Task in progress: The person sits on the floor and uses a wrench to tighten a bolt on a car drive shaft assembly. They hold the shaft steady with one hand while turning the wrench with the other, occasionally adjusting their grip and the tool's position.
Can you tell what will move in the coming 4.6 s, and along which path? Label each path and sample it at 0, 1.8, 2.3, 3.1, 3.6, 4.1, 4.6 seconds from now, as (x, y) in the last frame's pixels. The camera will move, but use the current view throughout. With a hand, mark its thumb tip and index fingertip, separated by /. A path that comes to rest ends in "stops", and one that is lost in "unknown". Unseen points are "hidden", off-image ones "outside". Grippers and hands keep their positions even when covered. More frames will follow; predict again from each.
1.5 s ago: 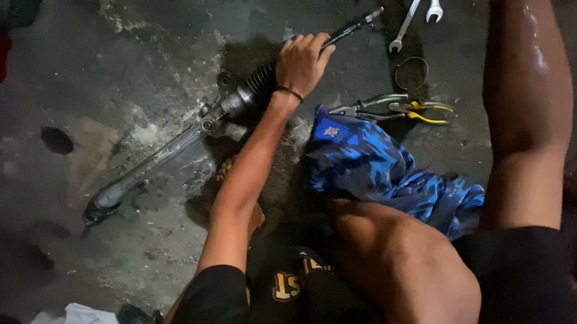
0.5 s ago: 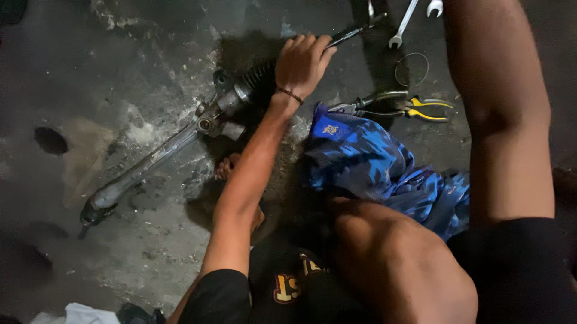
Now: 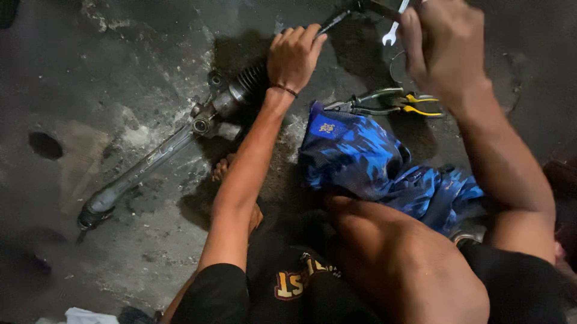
large silver wrench: (383, 10) hidden hidden (386, 55) (382, 48) (389, 40) (409, 10)
left hand: (323, 36)/(315, 30) (325, 45)/(318, 35) (325, 52)/(317, 43) (324, 44)/(315, 34) (329, 36)/(322, 23) (397, 49)/(387, 31) (371, 52)/(365, 41)

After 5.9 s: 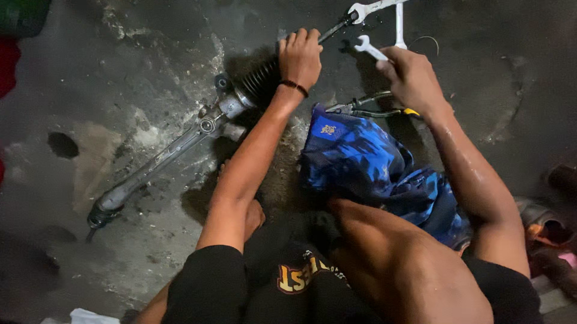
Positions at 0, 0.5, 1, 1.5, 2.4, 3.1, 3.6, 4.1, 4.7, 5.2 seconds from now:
metal drive shaft assembly with black rubber boot: (213, 120) (211, 118) (212, 118) (215, 119) (219, 132) (224, 142) (225, 141) (225, 115) (217, 117) (221, 126)
large silver wrench: (383, 5) (383, 5) (383, 5) (383, 5) (383, 5) (383, 5) (383, 5) (421, 47) (396, 50) (397, 33)
slim silver combination wrench: (377, 54) (347, 45) (345, 45) (341, 34) (364, 68) stops
blue patterned cloth: (377, 167) (377, 167) (377, 167) (377, 167) (416, 192) (426, 179) (445, 132) stops
green and black handled pliers: (362, 107) (362, 107) (362, 107) (362, 107) (367, 127) (451, 120) stops
left hand: (323, 45)/(317, 35) (324, 43)/(315, 39) (324, 40)/(315, 37) (326, 36)/(315, 33) (345, 43)/(312, 19) (354, 50)/(323, 25) (357, 64)/(330, 35) (364, 59)/(349, 34) (359, 35)/(354, 21) (359, 23)/(350, 16)
right hand: (382, 66)/(384, 54) (358, 63)/(360, 51) (356, 67)/(352, 48) (348, 57)/(345, 37) (405, 142)/(418, 115) (450, 137)/(476, 120) (466, 78)/(481, 61) (450, 65)/(461, 58) (413, 89)/(404, 55) (417, 72)/(405, 45)

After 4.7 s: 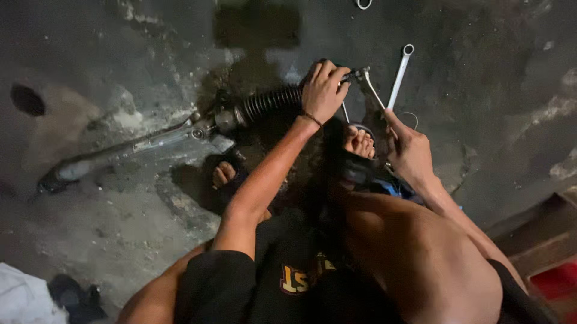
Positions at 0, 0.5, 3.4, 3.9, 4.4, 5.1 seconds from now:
large silver wrench: (377, 96) (379, 82) hidden hidden hidden (376, 79)
left hand: (348, 77)/(346, 64) (349, 67)/(342, 58) (344, 63)/(336, 56) (344, 62)/(336, 54) (346, 63)/(334, 54) (340, 62)/(338, 54)
right hand: (390, 133)/(387, 103) (394, 119)/(387, 95) unknown

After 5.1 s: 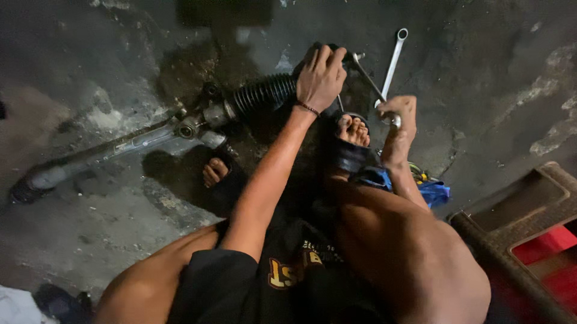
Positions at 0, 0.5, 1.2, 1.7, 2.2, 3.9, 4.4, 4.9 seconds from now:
large silver wrench: (375, 88) (366, 99) (374, 91) (399, 72) (428, 50) hidden hidden hidden
right hand: (402, 125)/(382, 107) (385, 134)/(377, 130) (384, 115)/(384, 111) unknown

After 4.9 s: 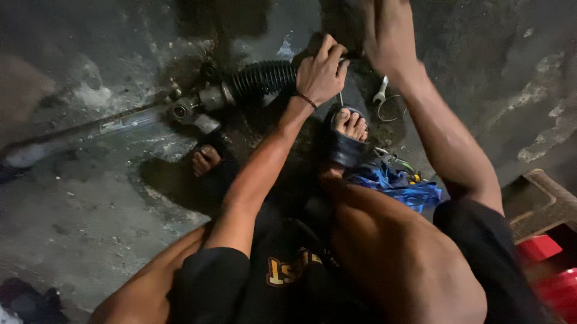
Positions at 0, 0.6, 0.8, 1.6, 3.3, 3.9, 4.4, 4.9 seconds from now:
metal drive shaft assembly with black rubber boot: (186, 107) (190, 107) (187, 110) (194, 108) (199, 110) stops
large silver wrench: hidden (374, 40) (370, 98) (387, 99) hidden hidden hidden (380, 106)
left hand: (348, 60)/(342, 54) (351, 65)/(344, 57) (351, 66)/(344, 61) (357, 70)/(350, 66) (330, 77)/(318, 73) stops
right hand: (377, 12)/(376, 9) (368, 39)/(367, 40) (360, 107)/(364, 104) (394, 126)/(387, 127) unknown

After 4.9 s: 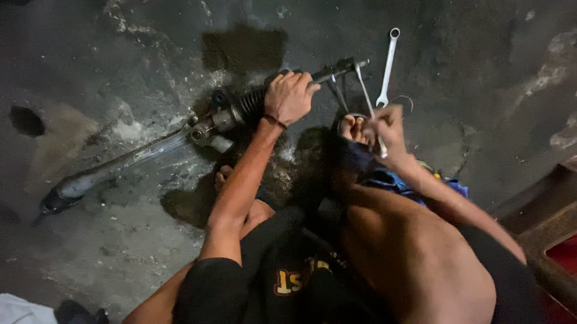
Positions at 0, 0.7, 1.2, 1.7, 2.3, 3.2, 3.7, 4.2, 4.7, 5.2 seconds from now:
large silver wrench: (370, 106) (372, 101) (369, 102) (382, 82) (376, 87) (397, 50) (359, 40) (384, 83) (366, 87) (365, 85)
slim silver combination wrench: (340, 95) (340, 95) (340, 95) (340, 95) (340, 95) (340, 95) (353, 53) (374, 82) (351, 89) (346, 93)
left hand: (319, 86)/(307, 85) (319, 87)/(308, 86) (319, 88)/(307, 87) (318, 90)/(305, 91) (317, 85)/(304, 86) (322, 98)/(312, 88) (325, 87)/(327, 64) (320, 76)/(314, 70) (323, 78)/(315, 76) (323, 73)/(314, 72)
right hand: (373, 120)/(378, 107) (388, 134)/(379, 131) (381, 115)/(368, 119) (401, 93)/(401, 91) (391, 90)/(382, 88) (415, 44)/(397, 35) (371, 42)/(366, 30) (376, 103)/(379, 96) (363, 98)/(372, 98) (350, 96)/(362, 99)

